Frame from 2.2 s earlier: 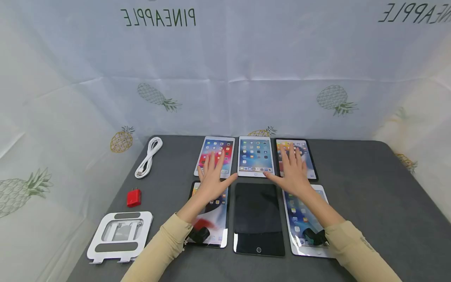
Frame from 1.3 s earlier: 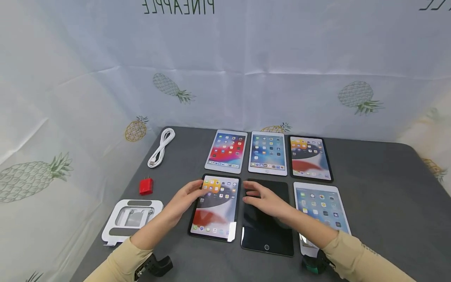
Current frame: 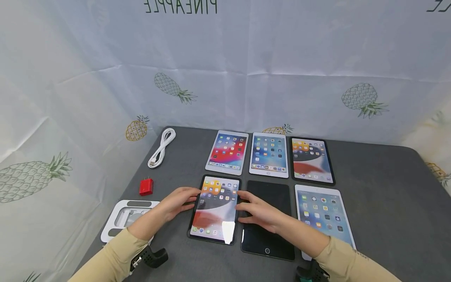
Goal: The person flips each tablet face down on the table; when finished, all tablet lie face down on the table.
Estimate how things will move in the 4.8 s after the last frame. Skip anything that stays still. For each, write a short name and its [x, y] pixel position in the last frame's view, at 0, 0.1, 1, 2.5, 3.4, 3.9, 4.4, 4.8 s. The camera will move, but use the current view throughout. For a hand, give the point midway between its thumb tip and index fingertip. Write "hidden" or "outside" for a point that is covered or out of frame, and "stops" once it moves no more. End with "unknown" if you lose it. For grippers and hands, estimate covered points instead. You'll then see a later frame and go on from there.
silver-backed tablet with black bezel: [215, 208] [215, 208] [211, 203] [219, 202] [227, 204] [233, 204] [236, 204] [230, 203]
left hand: [198, 194] [198, 194] [196, 188] [216, 182] [228, 190] [230, 203] [228, 206] [220, 204]
right hand: [236, 201] [235, 202] [227, 203] [219, 190] [230, 187] [240, 189] [246, 191] [246, 195]

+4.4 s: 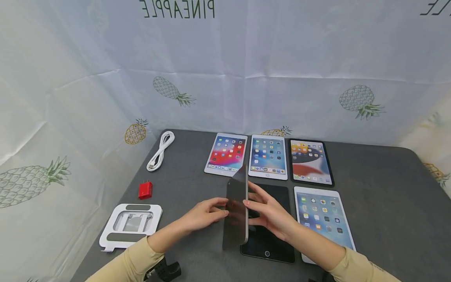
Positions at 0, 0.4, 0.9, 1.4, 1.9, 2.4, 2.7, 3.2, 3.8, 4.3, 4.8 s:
silver-backed tablet with black bezel: [236, 206] [230, 205] [220, 209] [214, 211] stops
left hand: [228, 209] [220, 206] [208, 204] [200, 203] [198, 201] [199, 202] [200, 203] [218, 201] [250, 202] stops
right hand: [246, 193] [245, 197] [237, 204] [233, 212] [232, 211] [234, 213] [235, 212] [250, 201] [287, 201] [294, 207] [294, 208]

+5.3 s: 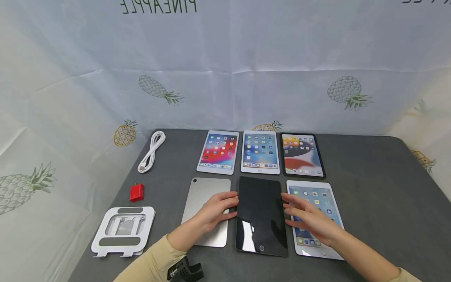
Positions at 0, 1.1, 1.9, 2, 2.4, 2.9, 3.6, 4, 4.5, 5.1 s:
gray tablet with blank black screen: [261, 214] [262, 211] [255, 210] [252, 209] [251, 207] [258, 208] [269, 208] [271, 209] stops
left hand: [238, 199] [243, 200] [245, 196] [244, 195] [250, 191] [267, 214] [287, 243] [294, 246] [300, 248] [300, 251]
right hand: [284, 204] [245, 173] [240, 170] [240, 169] [244, 164] [252, 164] [269, 164] [277, 167] [282, 169] [284, 171]

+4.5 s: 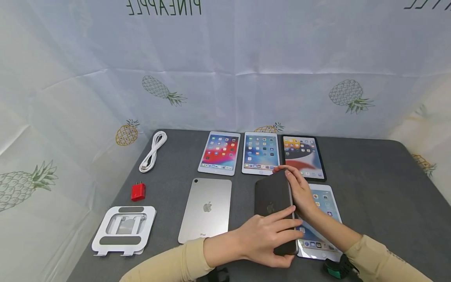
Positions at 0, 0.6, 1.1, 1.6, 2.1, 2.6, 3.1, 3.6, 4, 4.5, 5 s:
gray tablet with blank black screen: [274, 211] [272, 213] [264, 215] [260, 215] stops
left hand: [300, 249] [301, 252] [293, 253] [286, 253] [287, 255] [288, 254] [292, 249] [300, 216] [296, 208] stops
right hand: [284, 170] [285, 172] [280, 177] [275, 183] [275, 185] [275, 185] [281, 183] [313, 186] [336, 199] [341, 206] [338, 206]

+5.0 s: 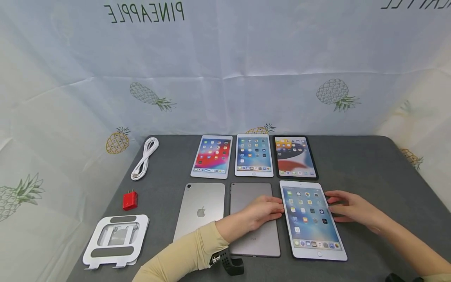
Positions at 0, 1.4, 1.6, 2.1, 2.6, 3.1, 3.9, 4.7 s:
gold-backed tablet with white bezel: [311, 218] [304, 216] [301, 215] [288, 211] [294, 210] [299, 210] [314, 212] [310, 217]
left hand: [286, 208] [285, 204] [285, 202] [283, 191] [302, 211] [316, 245] [315, 241] [310, 247]
right hand: [329, 204] [276, 182] [274, 180] [274, 169] [281, 166] [289, 167] [312, 168] [321, 180]

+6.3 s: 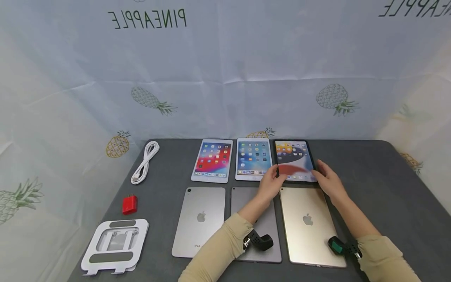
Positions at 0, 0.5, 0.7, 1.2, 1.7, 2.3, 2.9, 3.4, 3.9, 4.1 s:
dark gray tablet with black bezel: [295, 161] [295, 160] [295, 160] [295, 160] [293, 156] [292, 153] [290, 151] [296, 151] [305, 153] [305, 155]
left hand: [283, 170] [285, 171] [285, 171] [283, 169] [285, 162] [284, 158] [290, 150] [298, 162] [296, 174] [294, 173]
right hand: [318, 165] [314, 168] [313, 168] [314, 167] [305, 169] [287, 163] [295, 154] [308, 153] [327, 158] [329, 161]

